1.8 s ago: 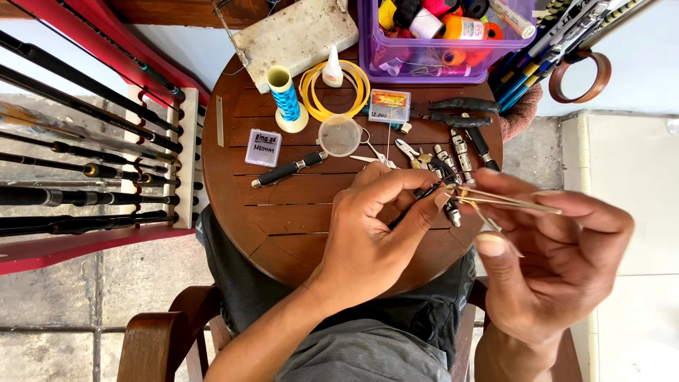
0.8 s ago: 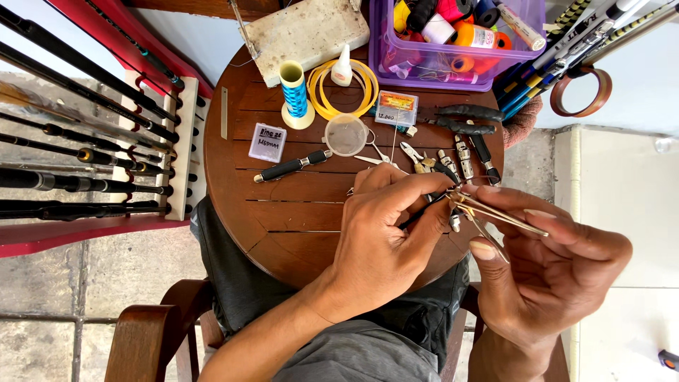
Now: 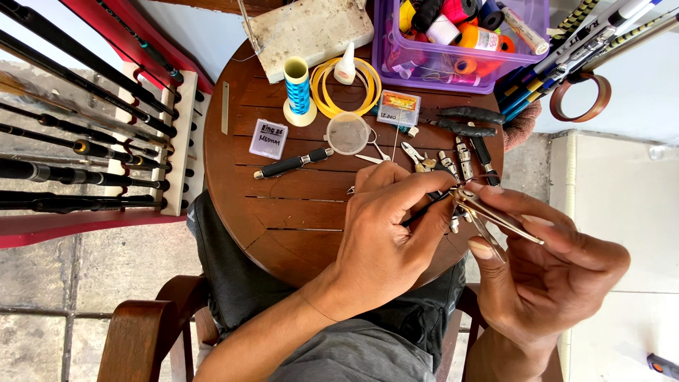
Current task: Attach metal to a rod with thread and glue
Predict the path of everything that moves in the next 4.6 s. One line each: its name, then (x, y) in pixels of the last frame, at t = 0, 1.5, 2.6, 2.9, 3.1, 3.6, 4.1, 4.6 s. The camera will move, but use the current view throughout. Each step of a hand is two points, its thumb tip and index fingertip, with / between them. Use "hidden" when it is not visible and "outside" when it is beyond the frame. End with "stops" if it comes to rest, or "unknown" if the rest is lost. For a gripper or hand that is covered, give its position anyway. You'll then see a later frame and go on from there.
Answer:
blue and white telescopic fishing rod: (418, 214) (434, 184) (340, 289) (341, 289) (352, 286) (363, 284) (370, 287) (376, 285)
gold nail clipper: (488, 215) (404, 253) stops
thin black thread: (318, 309) (308, 294) (490, 216) (488, 223) stops
left hand: (455, 203)/(456, 185) (450, 197)/(443, 187) (450, 210)/(437, 194) (449, 214)/(436, 202) (448, 215)/(447, 205) (455, 241)/(455, 207) (453, 223)/(457, 212) (455, 219)/(460, 213)
right hand: (480, 244)/(549, 237) (401, 234)/(413, 220) (529, 243)/(518, 241) (531, 245)/(518, 245) (532, 241)/(524, 243) (532, 236)/(526, 239) (526, 233)/(519, 232) (527, 234)/(516, 234)

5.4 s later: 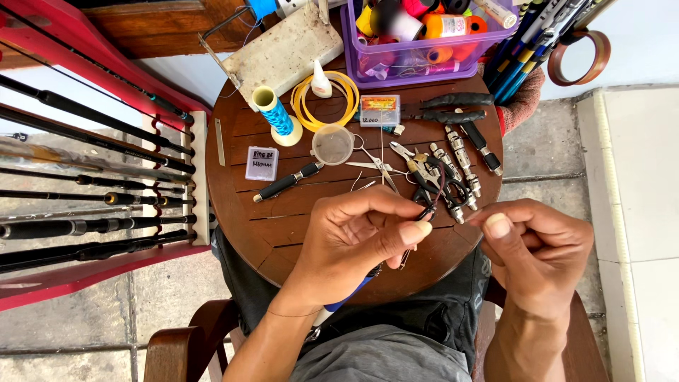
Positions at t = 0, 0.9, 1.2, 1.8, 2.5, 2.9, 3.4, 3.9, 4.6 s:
blue and white telescopic fishing rod: (339, 302) (426, 208) (368, 272) (425, 214) (368, 253) (414, 213) (364, 270) (414, 215) (414, 217)
thin black thread: (450, 218) (430, 257) (459, 225) (460, 218) (462, 224) (442, 224) (442, 223) (446, 221) (448, 221)
left hand: (420, 235)/(423, 217) (416, 226)/(419, 213) (404, 224)/(419, 215) (415, 231)/(420, 215) (417, 219)/(414, 197) (413, 233)/(407, 206) (398, 225)/(408, 217) (408, 236)/(412, 216) (420, 243)/(417, 216)
right hand: (494, 219)/(477, 215) (442, 283)/(450, 270) (502, 240)/(508, 231) (488, 231)/(500, 217) (505, 246)/(515, 230) (472, 240)/(479, 229) (473, 234)/(483, 216) (475, 232)/(486, 213) (473, 230)/(484, 210)

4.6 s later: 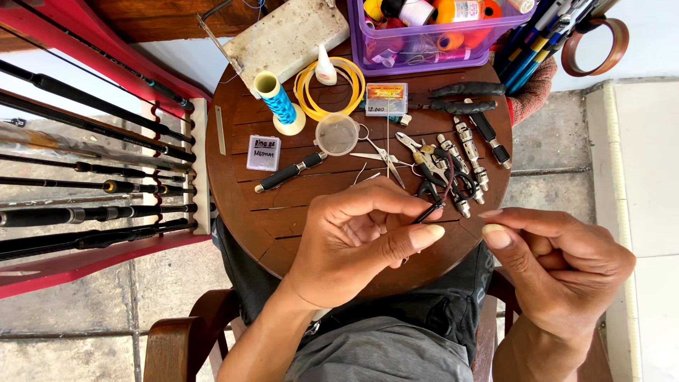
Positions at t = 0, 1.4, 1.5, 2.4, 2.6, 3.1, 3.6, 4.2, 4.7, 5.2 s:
blue and white telescopic fishing rod: (426, 213) (401, 201) (388, 180) (214, 241) (209, 244) (227, 243) (227, 254) (336, 149) stops
long metal needle: (388, 138) (388, 138) (388, 138) (381, 137) (359, 151) (349, 160) (354, 157) (365, 166) (369, 167) (355, 165)
thin black thread: (460, 218) (440, 203) (426, 193) hidden hidden hidden hidden hidden hidden hidden
left hand: (432, 241)/(429, 212) (425, 208)/(415, 193) (412, 191)/(405, 179) (227, 130)/(232, 128) (235, 126)/(240, 123) (277, 125)/(275, 126) (294, 136)/(298, 126) (351, 149)/(351, 145) stops
right hand: (486, 227)/(498, 207) (458, 210)/(458, 201) (445, 203)/(444, 197) (384, 137)/(392, 145) (370, 158)/(374, 162) (359, 162)/(362, 161) (365, 160)/(367, 157) (407, 191)/(425, 176) (410, 188)/(429, 172) (403, 190)/(419, 175)

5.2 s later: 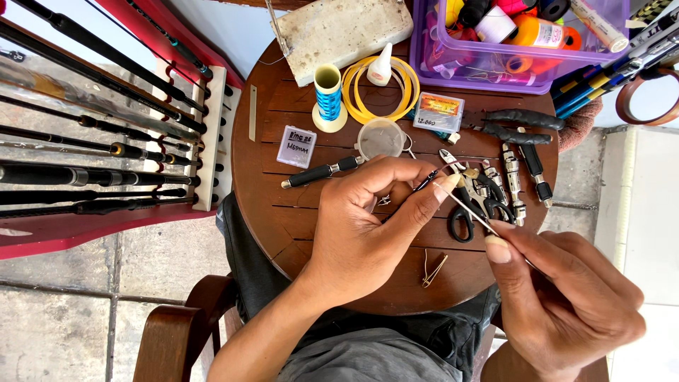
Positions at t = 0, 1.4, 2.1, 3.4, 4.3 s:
blue and white telescopic fishing rod: (423, 183) (272, 301) (254, 264) (285, 261) (291, 260)
long metal needle: (477, 218) (350, 206) (349, 198) stops
left hand: (445, 187)/(441, 179) (334, 163)/(334, 154) (274, 135)/(264, 153) (318, 142)/(317, 146) (339, 140)/(337, 137)
right hand: (482, 233)/(505, 221) (353, 194)/(369, 194) (422, 248)/(426, 243) (313, 223)/(324, 230) (399, 219)/(402, 224)

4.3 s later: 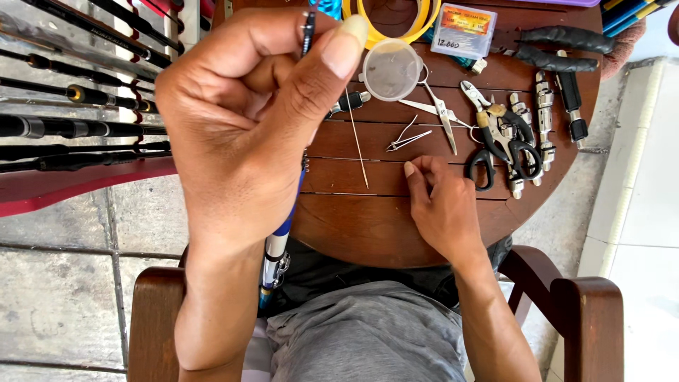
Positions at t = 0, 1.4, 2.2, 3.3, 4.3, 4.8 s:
blue and white telescopic fishing rod: (282, 225) (385, 292) (523, 183) (415, 292) (409, 293) (403, 292)
gold nail clipper: (449, 225) (449, 225) (571, 220) (591, 230) (572, 227) (570, 225)
left hand: (345, 43)/(341, 43) (551, 145)/(539, 143) (578, 195)/(547, 153) (553, 227)/(545, 211) (557, 227)/(550, 214) (555, 223)/(552, 208)
right hand: (409, 168)/(411, 173) (459, 205)/(485, 191) (587, 226)/(569, 215) (563, 270)/(672, 261) (558, 259)/(648, 260) (557, 255)/(642, 248)

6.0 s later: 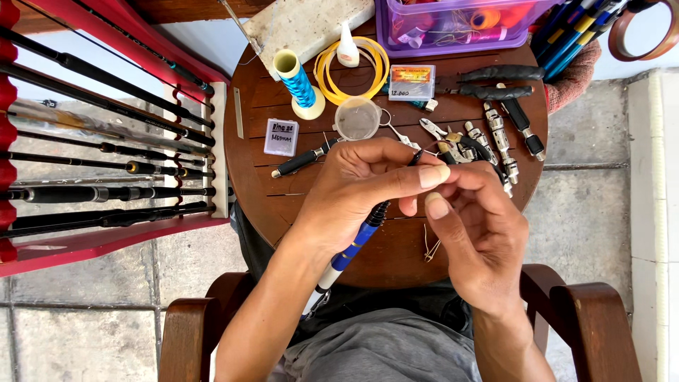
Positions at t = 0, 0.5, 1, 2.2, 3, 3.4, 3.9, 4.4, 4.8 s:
blue and white telescopic fishing rod: (346, 255) (352, 255) (353, 254) (349, 240) (341, 240) (341, 239) (338, 237) (336, 224) (355, 206)
thin black thread: hidden hidden (444, 186) hidden hidden (508, 111) hidden hidden hidden
left hand: (436, 176)/(437, 173) (430, 187)/(438, 169) (431, 184)/(436, 167) (394, 128)/(405, 143) (387, 127)/(392, 145) (380, 124)/(389, 137) (384, 122)/(397, 142) (386, 129)/(407, 128) (387, 78)/(434, 103)
right hand: (434, 202)/(436, 177) (416, 197)/(443, 164) (443, 200)/(440, 193) (453, 316)/(447, 311) (513, 133)/(513, 135) (511, 110)/(514, 102) (492, 152)/(490, 151) (331, 238)/(339, 250) (347, 212)/(354, 226)

